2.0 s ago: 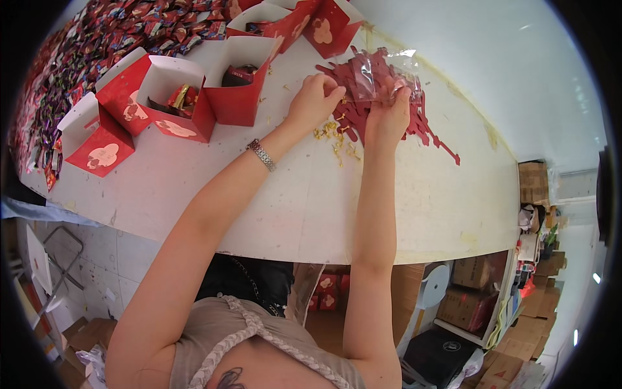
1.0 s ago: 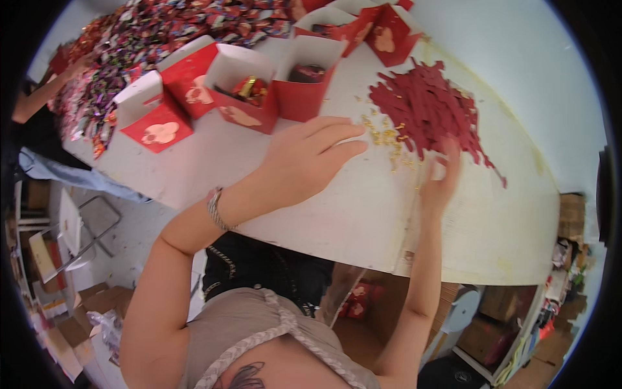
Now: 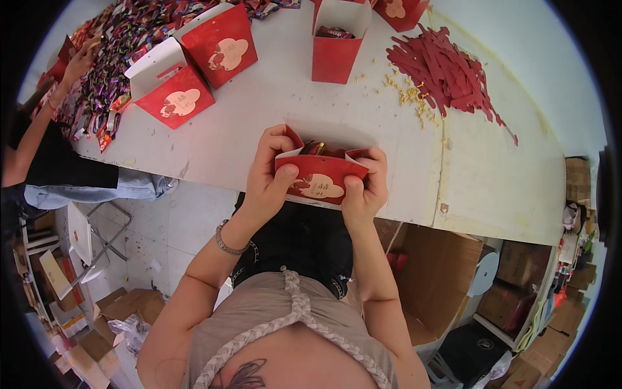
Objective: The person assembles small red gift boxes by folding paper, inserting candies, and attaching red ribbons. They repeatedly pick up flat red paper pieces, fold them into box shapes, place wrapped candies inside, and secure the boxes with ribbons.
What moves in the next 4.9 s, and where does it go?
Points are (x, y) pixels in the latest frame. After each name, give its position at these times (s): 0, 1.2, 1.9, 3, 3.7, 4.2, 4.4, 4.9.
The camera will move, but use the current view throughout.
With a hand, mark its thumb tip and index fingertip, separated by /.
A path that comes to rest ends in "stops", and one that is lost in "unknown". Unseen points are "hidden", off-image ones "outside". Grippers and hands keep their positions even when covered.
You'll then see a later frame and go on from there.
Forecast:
red gift box with candies: (321, 170) (317, 176) (363, 126) (327, 144) (366, 143) (373, 140) (362, 144) (375, 129)
red ribbon strip: (508, 132) (508, 132) (508, 132) (513, 121) (334, 165) (340, 182) (345, 107) (349, 159)
left hand: (299, 170)/(291, 150) (312, 128)/(322, 131) (384, 185)/(372, 118) (316, 124)/(328, 121) (354, 152)/(357, 140) (367, 139)/(365, 126) (349, 127)/(349, 119) (356, 132)/(365, 121)
right hand: (333, 175)/(351, 171) (357, 146)/(348, 143) (360, 161)/(373, 137) (528, 123)/(527, 127) (429, 48)/(418, 38) (392, 47)/(391, 43) (408, 125)/(412, 114) (367, 146)/(378, 138)

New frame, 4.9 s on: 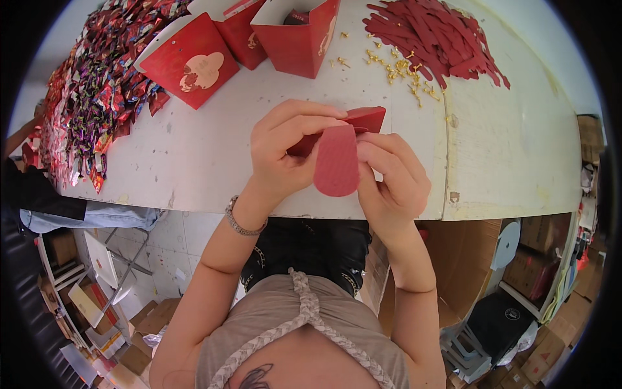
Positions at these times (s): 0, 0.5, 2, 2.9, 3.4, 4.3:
red gift box with candies: (362, 122) (365, 117) (294, 151) (320, 128) (330, 134) (327, 170)
red ribbon strip: (336, 160) (381, 181) (326, 109) (278, 175) (294, 189) (333, 144)
left hand: (333, 135)/(340, 121) (333, 141)/(345, 132) (305, 86)/(342, 74) (307, 149)/(311, 134) (314, 174)/(322, 147) (315, 158)/(314, 142)
right hand: (347, 153)/(356, 144) (353, 153)/(361, 131) (321, 165)/(338, 146) (317, 169)/(339, 145) (324, 175)/(341, 153) (331, 159)/(339, 148)

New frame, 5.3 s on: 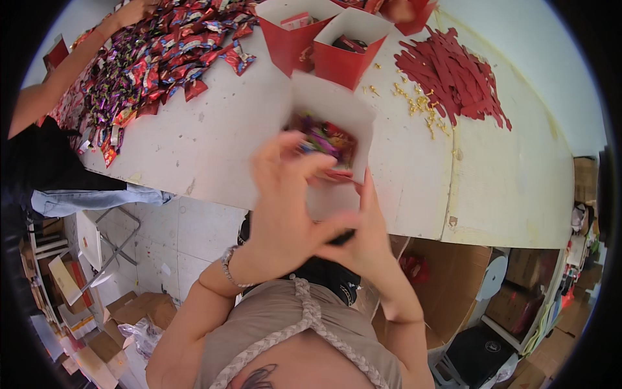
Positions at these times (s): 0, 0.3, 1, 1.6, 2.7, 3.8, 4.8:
red gift box with candies: (328, 131) (324, 130) (352, 169) (352, 167) (348, 182) (341, 189) (327, 137)
left hand: (354, 214)/(316, 158) (316, 164)/(281, 98) (332, 137)/(331, 132) (314, 143)/(324, 142) (337, 128)/(338, 119) (318, 152)/(331, 159) (322, 130)/(328, 114)
right hand: (314, 239)/(370, 166) (328, 188)/(369, 150) (386, 158)/(382, 158) (382, 172)/(382, 165) (381, 156)/(380, 139) (377, 156)/(372, 153) (359, 175)/(354, 150)

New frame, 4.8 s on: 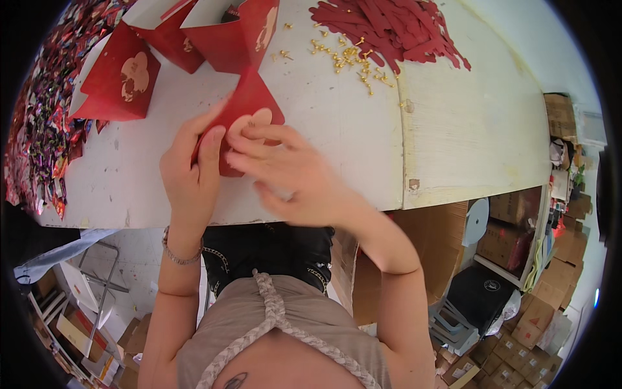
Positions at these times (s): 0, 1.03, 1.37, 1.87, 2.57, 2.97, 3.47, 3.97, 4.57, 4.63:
red gift box with candies: (245, 122) (244, 123) (229, 134) (252, 118) (238, 118) (227, 119) (233, 102) (239, 107) stops
red ribbon strip: hidden (467, 31) (248, 183) (250, 177) (214, 157) (185, 75) (215, 167) (257, 182) (273, 192) (272, 189)
small gold fastener pin: hidden hidden hidden (277, 58) (286, 78) (293, 93) hidden hidden hidden hidden
left hand: (213, 127)/(218, 105) (211, 111)/(221, 102) (211, 121)/(223, 107) (218, 126)/(225, 109) (202, 112)/(210, 100) (197, 101)/(199, 97) (205, 108)/(206, 95) (223, 133)/(211, 120) (241, 161)/(216, 134) (241, 159)/(217, 135)
right hand: (280, 160)/(262, 136) (445, 43)/(443, 45) (255, 127)/(236, 115) (283, 57)/(278, 46) (329, 145)/(337, 143) (298, 103)/(300, 92) (234, 126)/(233, 113) (249, 147)/(233, 127) (261, 161)/(247, 144) (260, 159)/(247, 140)

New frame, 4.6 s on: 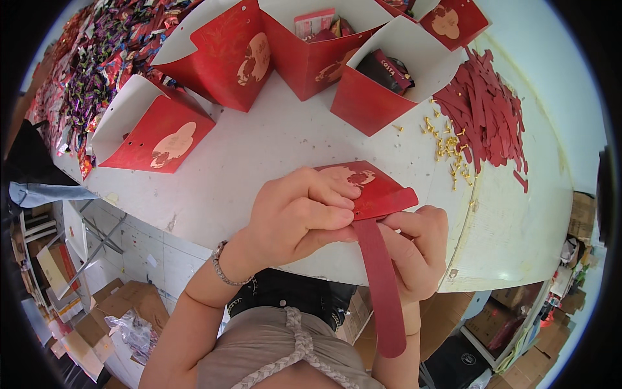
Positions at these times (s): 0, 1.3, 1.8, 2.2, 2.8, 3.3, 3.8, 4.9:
red gift box with candies: (367, 190) (357, 198) (351, 193) (343, 200) (338, 195) (338, 242) (426, 338) hidden
red gift box with candies: (155, 128) (155, 128) (155, 128) (155, 128) (155, 128) (155, 128) (156, 123) (349, 231)
red ribbon strip: (381, 284) (317, 220) (312, 223) (318, 246) (325, 221) (333, 230) (437, 305) hidden
left hand: (357, 243)/(347, 216) (318, 187)/(321, 186) (313, 194)/(331, 195) (324, 237)/(343, 207) (313, 219)/(321, 204) (316, 225)/(329, 219) (149, 135)/(105, 109) (328, 281)/(318, 201)
right hand: (364, 239)/(370, 228) (347, 239)/(365, 229) (343, 235)/(364, 222) (338, 241)/(359, 228) (336, 236)/(352, 218) (341, 239)/(357, 235) (447, 314)/(457, 309) (342, 294)/(385, 266)

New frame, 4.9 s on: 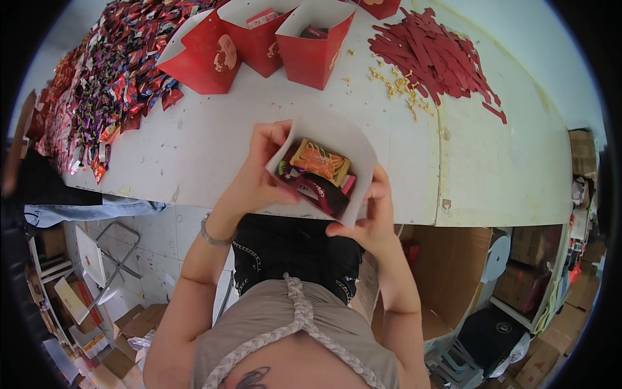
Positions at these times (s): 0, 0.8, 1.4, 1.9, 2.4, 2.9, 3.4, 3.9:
red gift box with candies: (321, 167) (310, 173) (320, 163) (322, 161) (315, 168) (323, 162) (321, 151) (319, 167)
left hand: (302, 199)/(283, 137) (267, 181)/(274, 149) (289, 131)/(290, 125) (307, 117)/(301, 112) (304, 115)/(304, 110) (309, 123)/(311, 111) (307, 156)/(298, 108) (306, 114)/(311, 108)
right hand: (327, 227)/(360, 190) (315, 196)/(344, 181) (343, 145)/(352, 155) (345, 131)/(343, 113) (340, 134)/(334, 114) (342, 129)/(338, 108) (323, 161)/(343, 127) (341, 119)/(335, 110)

